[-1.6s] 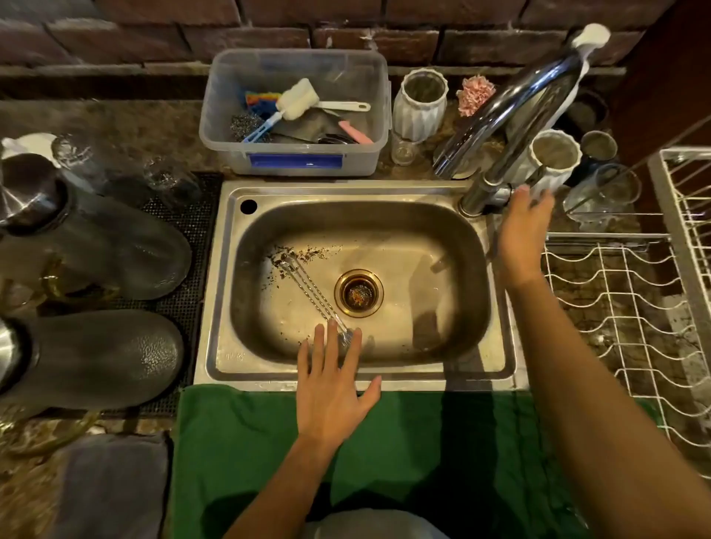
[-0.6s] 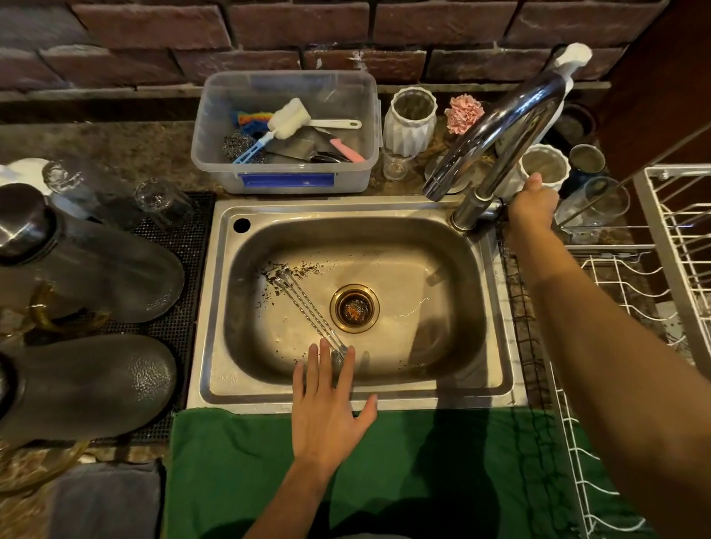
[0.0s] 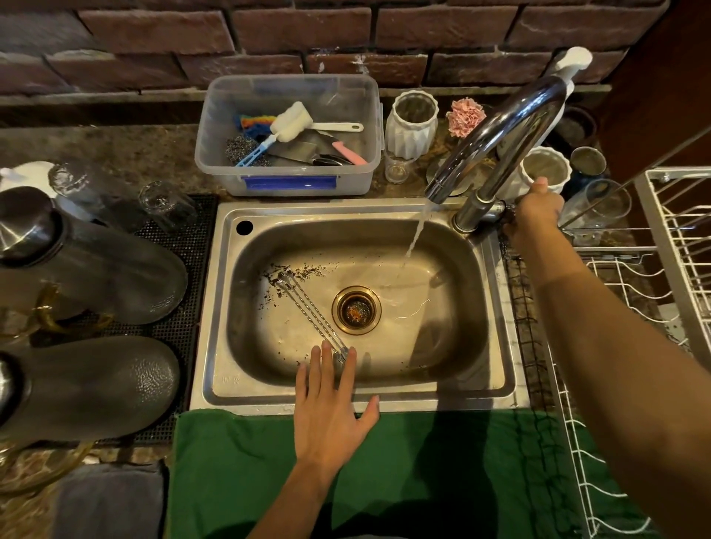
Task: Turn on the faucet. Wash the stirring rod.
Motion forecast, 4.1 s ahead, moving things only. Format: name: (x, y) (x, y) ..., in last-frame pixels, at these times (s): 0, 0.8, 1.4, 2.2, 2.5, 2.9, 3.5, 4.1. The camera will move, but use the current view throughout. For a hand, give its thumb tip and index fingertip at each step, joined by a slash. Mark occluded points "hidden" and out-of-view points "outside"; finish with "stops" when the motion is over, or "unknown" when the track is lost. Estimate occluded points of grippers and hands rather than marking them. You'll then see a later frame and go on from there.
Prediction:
twisted metal stirring rod with fork end: (309, 312) (309, 312) (309, 312) (305, 320) (317, 305) (409, 316) (452, 303) (449, 303)
left hand: (373, 395)/(348, 352) (373, 394)/(345, 353) (297, 317)/(293, 314) (295, 315)/(298, 314) (303, 302)/(307, 304) (383, 313)/(394, 310) (390, 272)/(392, 271) (368, 266)/(388, 274)
right hand: (539, 181)/(530, 193) (538, 177)/(531, 189) (438, 320)/(426, 317) (390, 331)/(375, 333) (342, 347)/(329, 350) (406, 310)/(397, 306) (455, 299)/(442, 299) (449, 297)/(436, 296)

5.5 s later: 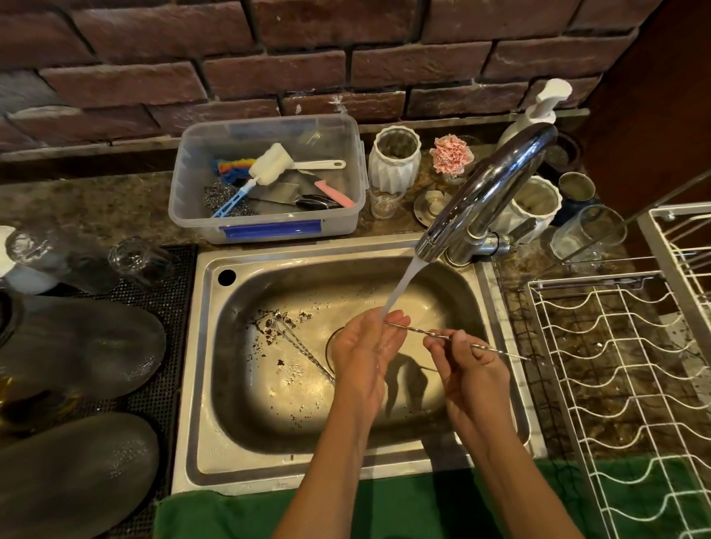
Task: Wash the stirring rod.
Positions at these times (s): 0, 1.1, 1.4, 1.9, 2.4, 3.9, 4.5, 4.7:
twisted metal stirring rod with fork end: (450, 338) (364, 332) (330, 342) (310, 356) (374, 330) (385, 317) (389, 315) (403, 310)
left hand: (378, 316)/(387, 310) (288, 370)/(294, 368) (260, 377)/(267, 373) (233, 400)/(239, 396) (301, 366)/(310, 362) (372, 323)/(378, 319) (383, 316)/(386, 309) (365, 312)/(366, 309)
right hand: (457, 334)/(438, 335) (340, 340)/(335, 338) (380, 318)/(380, 318) (379, 308)/(362, 320) (353, 325)/(341, 335) (421, 313)/(413, 312) (425, 310)/(418, 308) (439, 307)/(432, 306)

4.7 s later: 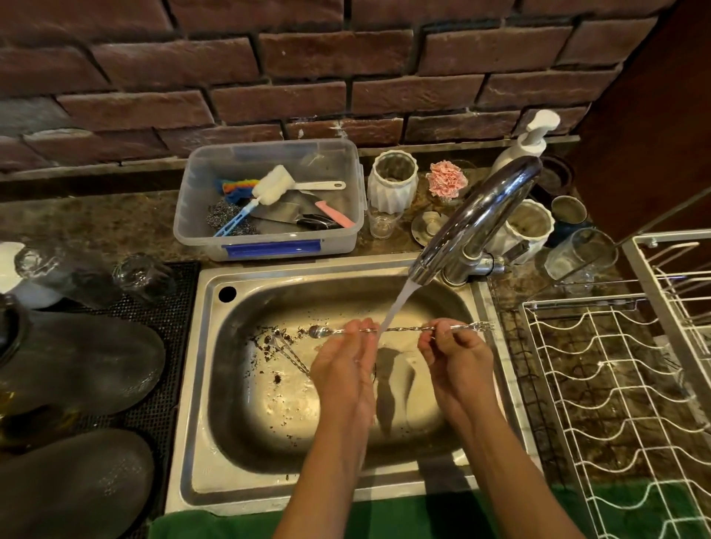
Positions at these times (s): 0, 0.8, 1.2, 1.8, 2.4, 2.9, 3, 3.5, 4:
twisted metal stirring rod with fork end: (400, 329) (452, 346) (462, 348) (273, 360) (272, 373) (356, 359) (371, 356) (355, 353) (368, 354)
left hand: (362, 331)/(364, 327) (367, 323)/(390, 326) (388, 349)/(390, 339) (241, 380)/(239, 370) (247, 377)/(254, 367) (351, 338)/(357, 330) (372, 334)/(376, 329) (365, 344)/(373, 343) (296, 383)/(303, 378)
right hand: (435, 326)/(428, 325) (496, 341)/(493, 342) (435, 338)/(423, 335) (366, 326)/(365, 319) (373, 333)/(367, 333) (418, 370)/(415, 375) (410, 373)/(407, 370) (374, 367)/(372, 376) (392, 367)/(394, 365)

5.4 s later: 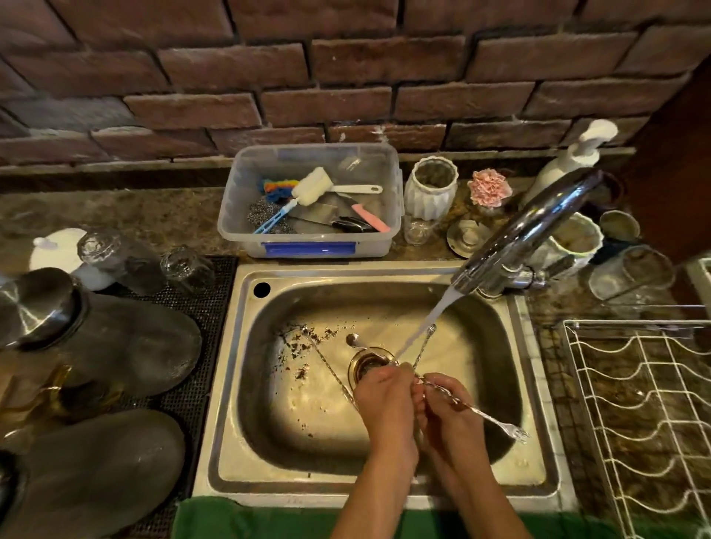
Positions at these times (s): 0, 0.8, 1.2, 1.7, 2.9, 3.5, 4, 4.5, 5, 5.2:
twisted metal stirring rod with fork end: (433, 386) (502, 386) (502, 386) (506, 389) (505, 388) (502, 370) (378, 338) (348, 349) (333, 359) (334, 357)
left hand: (410, 370)/(413, 373) (420, 343)/(424, 339) (408, 341)/(405, 334) (407, 333)/(419, 338) (406, 332)/(418, 329) (397, 346)/(411, 344) (297, 350)/(302, 344) (262, 359)/(272, 353) (255, 376)/(260, 367) (256, 378)/(260, 368)
right hand: (422, 391)/(419, 379) (501, 383)/(489, 381) (507, 384)/(493, 380) (515, 386)/(499, 382) (508, 390)/(491, 379) (418, 349)/(403, 346) (400, 332)/(395, 322) (417, 338)/(408, 333) (416, 341)/(402, 359) (412, 352)/(403, 355)

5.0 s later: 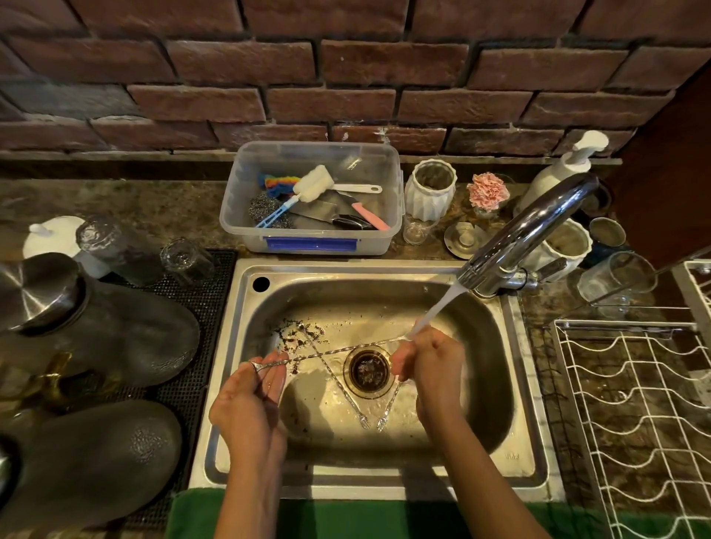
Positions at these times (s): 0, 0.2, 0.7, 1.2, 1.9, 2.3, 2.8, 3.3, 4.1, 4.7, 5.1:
twisted metal stirring rod with fork end: (339, 350) (340, 349) (349, 354) (332, 342) (416, 354) (411, 365) (443, 340) stops
twisted metal stirring rod with fork end: (333, 376) (333, 376) (333, 376) (333, 376) (333, 376) (333, 376) (330, 377) (402, 374) (504, 385) (499, 391) (495, 391)
left hand: (256, 368)/(262, 360) (257, 370)/(262, 361) (267, 374)/(271, 365) (250, 359)/(256, 351) (385, 331)/(394, 331) (323, 370)/(324, 375) (329, 373)/(328, 371) (396, 375)/(391, 373) (418, 338)/(421, 334) (416, 341)/(419, 338) (392, 328)/(414, 341)
right hand: (416, 337)/(402, 354) (412, 347)/(404, 350) (421, 336)/(411, 351) (433, 338)/(420, 351) (417, 363)/(411, 372) (419, 373)/(417, 370) (411, 374)/(408, 381) (417, 385)/(406, 378) (516, 391)/(497, 385) (509, 397)/(492, 390) (510, 400)/(493, 390)

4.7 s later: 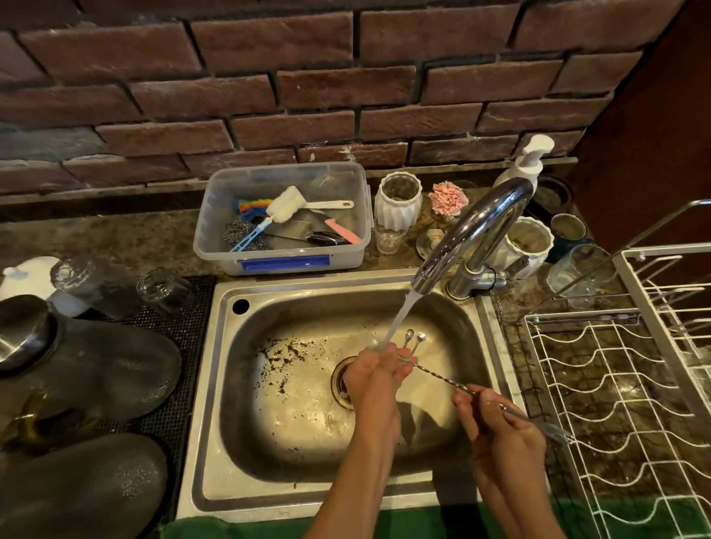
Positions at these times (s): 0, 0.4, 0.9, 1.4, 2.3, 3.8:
twisted metal stirring rod with fork end: (469, 390) (464, 390) (475, 387) (486, 375) (379, 349) (350, 358)
left hand: (392, 348)/(395, 345) (368, 338)/(390, 349) (382, 336)/(397, 341) (390, 347)/(395, 341) (303, 377)/(301, 369) (290, 358)/(299, 351)
right hand: (482, 395)/(465, 389) (482, 397)/(466, 390) (489, 392)/(474, 386) (424, 358)/(412, 353) (370, 345)/(365, 345) (412, 351)/(395, 344)

